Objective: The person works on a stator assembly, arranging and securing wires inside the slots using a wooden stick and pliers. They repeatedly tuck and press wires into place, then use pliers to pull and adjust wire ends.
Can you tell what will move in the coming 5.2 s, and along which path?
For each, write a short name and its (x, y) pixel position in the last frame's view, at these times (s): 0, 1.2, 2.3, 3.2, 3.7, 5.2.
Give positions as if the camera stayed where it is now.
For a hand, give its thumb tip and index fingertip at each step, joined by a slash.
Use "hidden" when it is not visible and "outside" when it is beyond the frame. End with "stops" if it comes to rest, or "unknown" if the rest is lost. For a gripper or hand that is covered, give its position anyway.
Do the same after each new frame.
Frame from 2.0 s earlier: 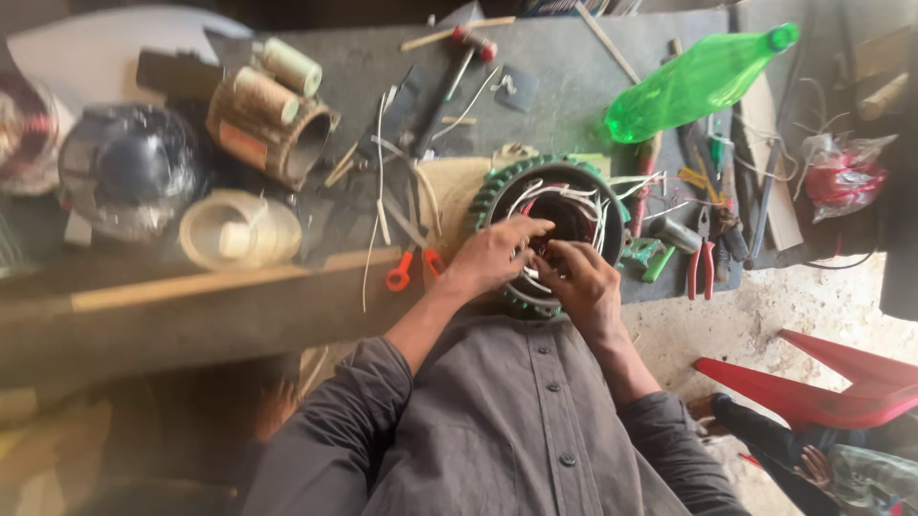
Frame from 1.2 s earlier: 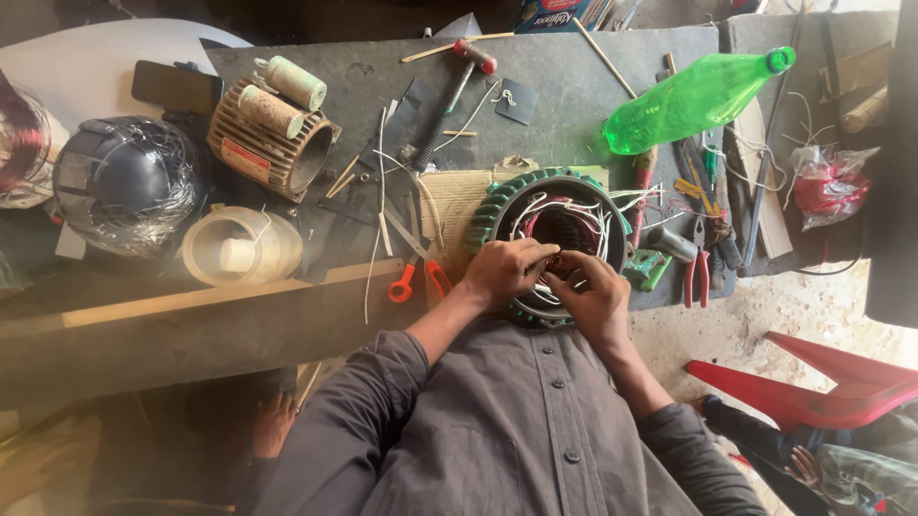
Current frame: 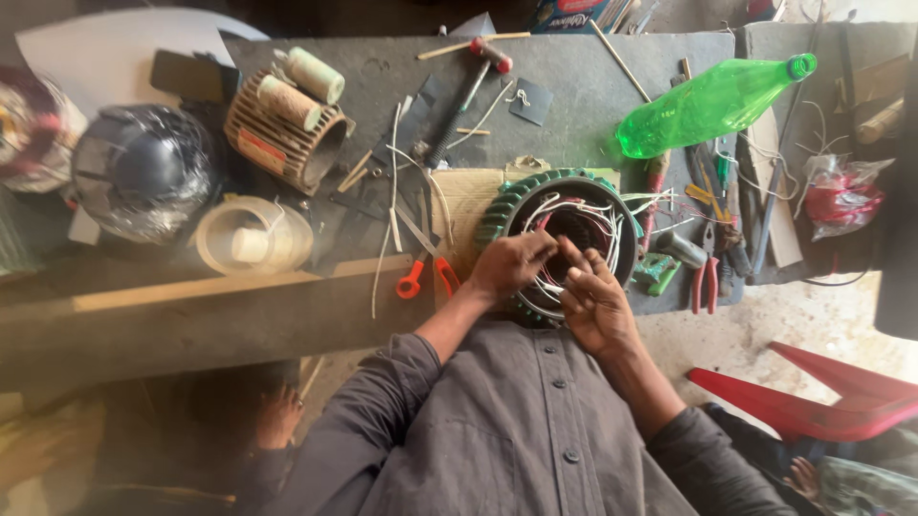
left hand: (554, 250)/(553, 247) (555, 247)/(558, 238) (556, 248)/(554, 242) (564, 260)/(563, 252) (583, 265)/(599, 249) (607, 287)/(622, 273)
right hand: (579, 270)/(592, 251) (567, 257)/(566, 228) (588, 219)/(584, 216) (702, 289)/(702, 277) (624, 270)/(632, 253) (584, 267)/(593, 250)

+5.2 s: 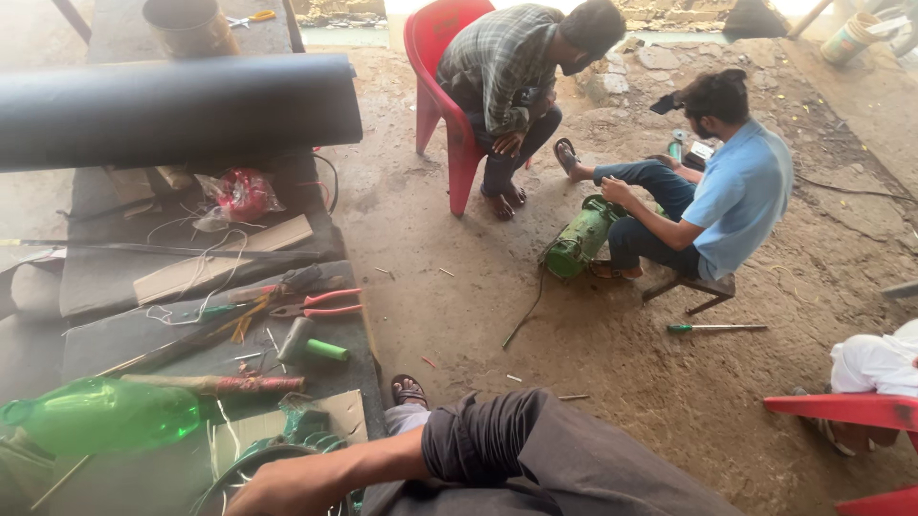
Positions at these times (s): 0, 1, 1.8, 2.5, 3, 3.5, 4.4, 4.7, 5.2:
left hand: (279, 488)/(263, 472) outside outside outside unknown
right hand: outside (227, 510)/(242, 513) outside/(270, 515) outside unknown

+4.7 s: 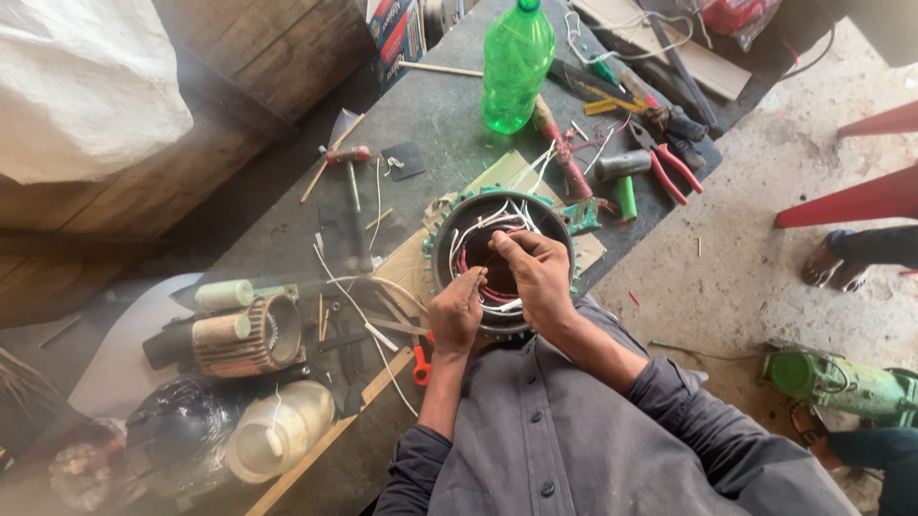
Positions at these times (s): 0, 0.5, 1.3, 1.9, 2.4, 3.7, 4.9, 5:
left hand: (478, 278)/(481, 266) (477, 277)/(481, 265) (472, 279)/(472, 261) (480, 280)/(478, 264) (484, 265)/(480, 257) (487, 251)/(493, 248) (475, 225)/(484, 219) (473, 216)/(481, 214)
right hand: (503, 236)/(495, 244) (651, 191)/(640, 192) (480, 276)/(485, 270) (526, 203)/(525, 197) (505, 210)/(502, 205) (498, 226)/(506, 225) (489, 219)/(481, 209) (488, 233)/(478, 209)

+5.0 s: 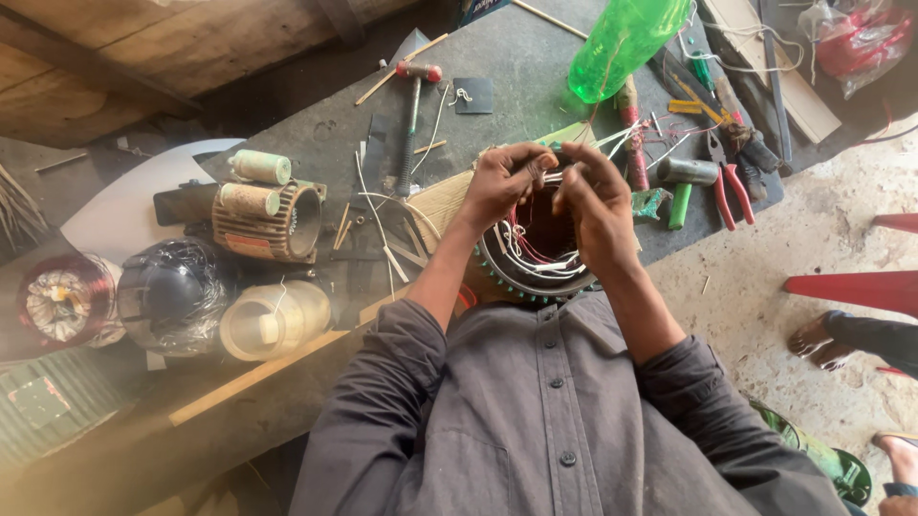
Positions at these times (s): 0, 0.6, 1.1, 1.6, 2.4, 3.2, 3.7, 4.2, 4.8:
left hand: (550, 159)/(556, 162) (530, 178)/(533, 184) (534, 211)/(512, 192) (561, 189)/(556, 192) (495, 217)/(499, 203) (494, 150)/(482, 147) (486, 176)/(482, 168) (544, 320)/(527, 304) (542, 227)/(545, 223)
right hand: (569, 176)/(565, 151) (547, 181)/(551, 170) (534, 215)/(528, 199) (524, 235)/(520, 214) (543, 202)/(544, 198) (526, 227)/(532, 213) (543, 222)/(549, 223) (537, 231)/(538, 222) (561, 269)/(544, 247)

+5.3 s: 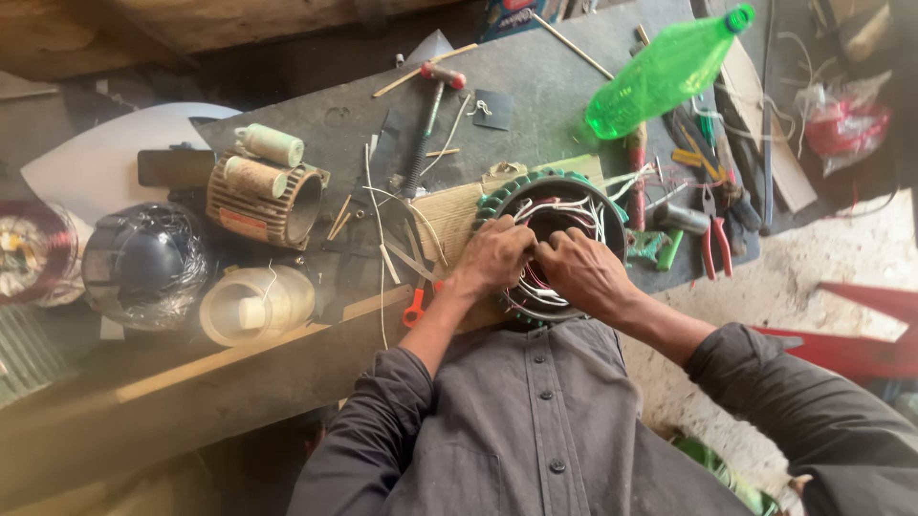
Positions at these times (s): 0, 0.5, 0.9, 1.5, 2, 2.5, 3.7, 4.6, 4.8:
left hand: (530, 251)/(528, 248) (533, 254)/(529, 252) (531, 258)/(532, 256) (536, 256)/(535, 252) (532, 258)/(532, 254) (535, 257)/(538, 249) (588, 300)/(592, 293) stops
right hand: (547, 260)/(551, 256) (546, 251)/(552, 255) (644, 239)/(650, 242) (545, 297)/(544, 276) (560, 259)/(567, 257) (684, 359)/(695, 346) (677, 334)/(694, 357) (604, 312)/(600, 310) (598, 313)/(598, 308)

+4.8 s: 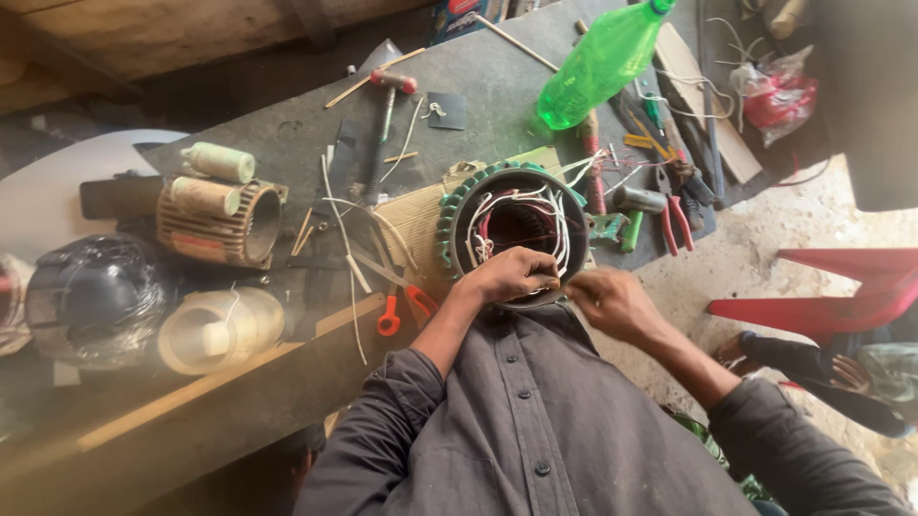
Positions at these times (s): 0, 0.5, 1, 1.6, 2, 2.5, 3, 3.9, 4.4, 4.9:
left hand: (555, 290)/(557, 284) (560, 289)/(560, 284) (561, 294)/(560, 288) (563, 281)/(564, 276) (565, 275)/(569, 270) (565, 283)/(569, 281) (569, 289)/(572, 286) (483, 263)/(495, 250) (487, 275)/(499, 240) (543, 149)/(544, 151)
right hand: (567, 296)/(566, 291) (571, 292)/(565, 291) (694, 298)/(694, 300) (736, 297)/(738, 275) (581, 272)/(581, 268) (593, 298)/(583, 295) (794, 352)/(781, 326) (512, 287)/(510, 272) (567, 325)/(566, 315) (557, 308)/(542, 308)

